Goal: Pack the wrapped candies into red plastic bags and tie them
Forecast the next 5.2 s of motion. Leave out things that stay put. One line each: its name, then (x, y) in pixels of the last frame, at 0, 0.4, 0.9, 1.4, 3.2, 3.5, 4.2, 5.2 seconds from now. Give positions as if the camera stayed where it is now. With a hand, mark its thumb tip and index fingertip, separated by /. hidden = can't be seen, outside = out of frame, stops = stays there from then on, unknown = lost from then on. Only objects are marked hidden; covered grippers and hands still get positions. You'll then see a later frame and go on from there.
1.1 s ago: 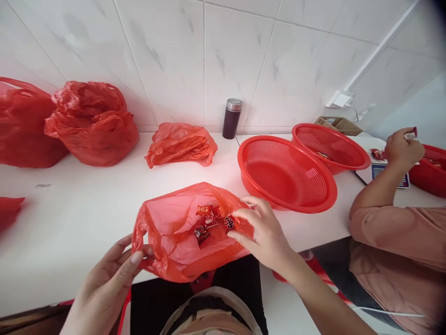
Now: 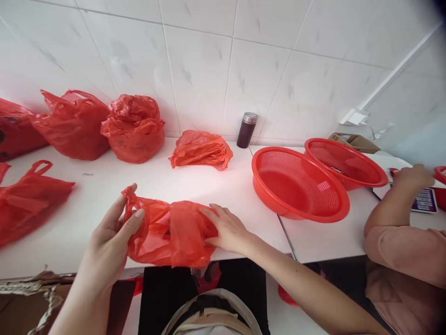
red plastic bag: (171, 233) (173, 221) (193, 212) (203, 209) (205, 196) (201, 206) (208, 203) (213, 218)
left hand: (147, 209)/(135, 187) (149, 211)/(138, 192) (171, 214)/(161, 191) (199, 215)/(200, 198) unknown
right hand: (202, 244)/(199, 211) (212, 209)/(205, 208) (218, 194)/(219, 177) (228, 203)/(219, 196) (270, 151)/(272, 147) (275, 158)/(284, 151) (253, 155)/(246, 153) (224, 183)/(213, 177)

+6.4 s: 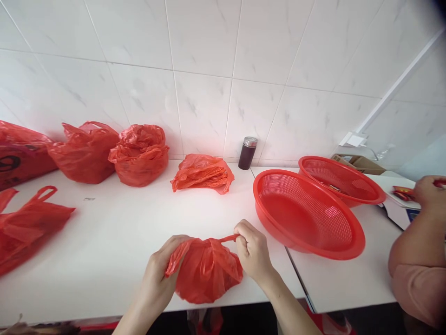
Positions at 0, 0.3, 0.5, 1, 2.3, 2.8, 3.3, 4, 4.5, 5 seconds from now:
red plastic bag: (206, 270) (205, 261) (204, 258) (207, 254) (202, 242) (202, 240) (207, 230) (154, 191) (56, 234) (34, 243)
left hand: (187, 247)/(196, 242) (160, 246)/(167, 248) (168, 238)/(176, 234) (183, 237)/(190, 233) (168, 236)/(170, 245) (166, 225)/(172, 216) (196, 218)/(199, 220) (150, 180)/(148, 177) (47, 220)/(48, 217) (56, 219)/(40, 218)
right hand: (243, 238)/(241, 245) (248, 236)/(249, 243) (239, 231)/(235, 235) (227, 226)/(222, 228) (242, 221)/(239, 226) (242, 219)/(238, 223) (245, 222)/(244, 217) (241, 225)/(241, 220) (236, 227)/(237, 222) (235, 227)/(236, 223)

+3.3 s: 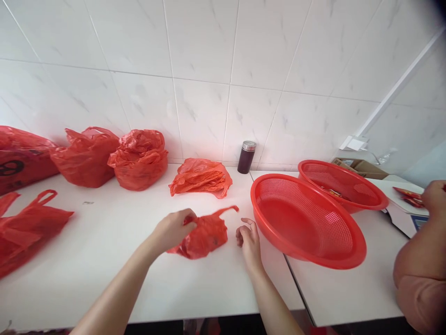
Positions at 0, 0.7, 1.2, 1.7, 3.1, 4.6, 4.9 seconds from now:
red plastic bag: (202, 236) (149, 196) (51, 239) (30, 248) (49, 239) stops
red plastic bag: hidden hidden hidden hidden (203, 217) (210, 250) (207, 263)
left hand: (192, 224)/(194, 225) (146, 185)/(145, 182) (44, 225)/(45, 221) (53, 224)/(38, 223) unknown
right hand: (242, 227)/(242, 222) (238, 231)/(238, 225) (233, 232)/(234, 228) (232, 233)/(233, 229) (238, 239)/(228, 240) (224, 263)/(217, 257) (251, 252)/(247, 247)

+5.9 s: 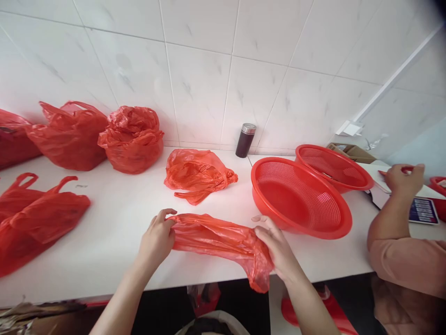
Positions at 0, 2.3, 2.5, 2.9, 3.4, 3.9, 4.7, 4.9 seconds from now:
red plastic bag: (220, 242) (258, 259) (304, 267) (310, 244) (210, 281) (210, 254) (223, 243) (217, 247)
red plastic basket: (334, 168) (351, 149) (346, 144) (311, 167) (279, 197) (279, 193) stops
red and yellow wrapped candies: hidden (342, 156) (334, 153) (307, 182) (280, 211) (275, 204) (250, 198) (214, 235)
small red and brown wrapped candies: hidden hidden hidden (324, 160) (287, 194) (285, 198) (282, 204) (281, 205)
left hand: (170, 229)/(177, 233) (229, 242)/(235, 235) (271, 223)/(279, 212) (271, 231)/(287, 211) (169, 257)/(172, 235) (174, 235)/(170, 210) (194, 237)/(188, 207) (194, 241)/(187, 209)
right hand: (255, 228)/(254, 222) (397, 158)/(379, 165) (361, 184)/(365, 179) (357, 215)/(355, 207) (311, 240)/(309, 233) (279, 221)/(268, 189) (239, 219)/(237, 197) (213, 255)/(206, 233)

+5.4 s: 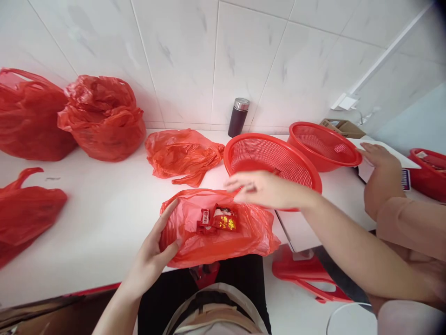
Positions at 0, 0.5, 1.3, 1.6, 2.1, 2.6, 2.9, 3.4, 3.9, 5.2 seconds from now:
red plastic bag: (215, 229) (214, 230) (215, 230) (216, 227) (205, 233) (211, 234) (213, 237) (168, 235) (148, 225) (153, 237)
small red and brown wrapped candies: (276, 172) (279, 185) (282, 187) (263, 175) (200, 227) (198, 233) (201, 245) hidden hidden hidden
left hand: (183, 235)/(177, 202) (183, 236)/(171, 204) (184, 235)/(172, 204) (183, 228)/(171, 202) (174, 234)/(160, 207) (152, 242)/(152, 244) (132, 222)/(137, 222) (37, 101)/(52, 125) (177, 155)/(178, 166) (116, 217)/(131, 212)
right hand: (234, 198)/(222, 187) (274, 191)/(266, 176) (277, 192)/(274, 185) (250, 174)/(254, 170) (211, 218)/(213, 210) (276, 238)/(269, 233) (296, 209)/(289, 211) (259, 142)/(246, 137) (137, 123)/(107, 99) (193, 171)/(193, 178)

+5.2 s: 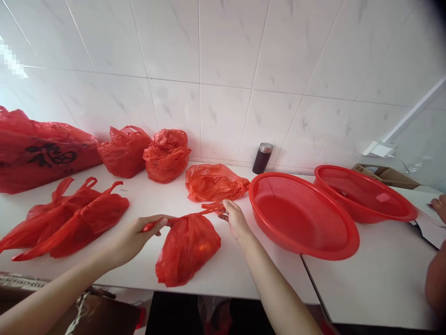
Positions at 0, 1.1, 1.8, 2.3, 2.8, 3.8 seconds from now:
red plastic bag: (188, 247) (195, 232) (196, 229) (196, 229) (194, 227) (206, 239)
right hand: (224, 198)/(222, 204) (202, 214)/(208, 220) (210, 209)/(210, 211) (211, 211)/(212, 213) (216, 207)/(209, 210) (232, 197)/(220, 205)

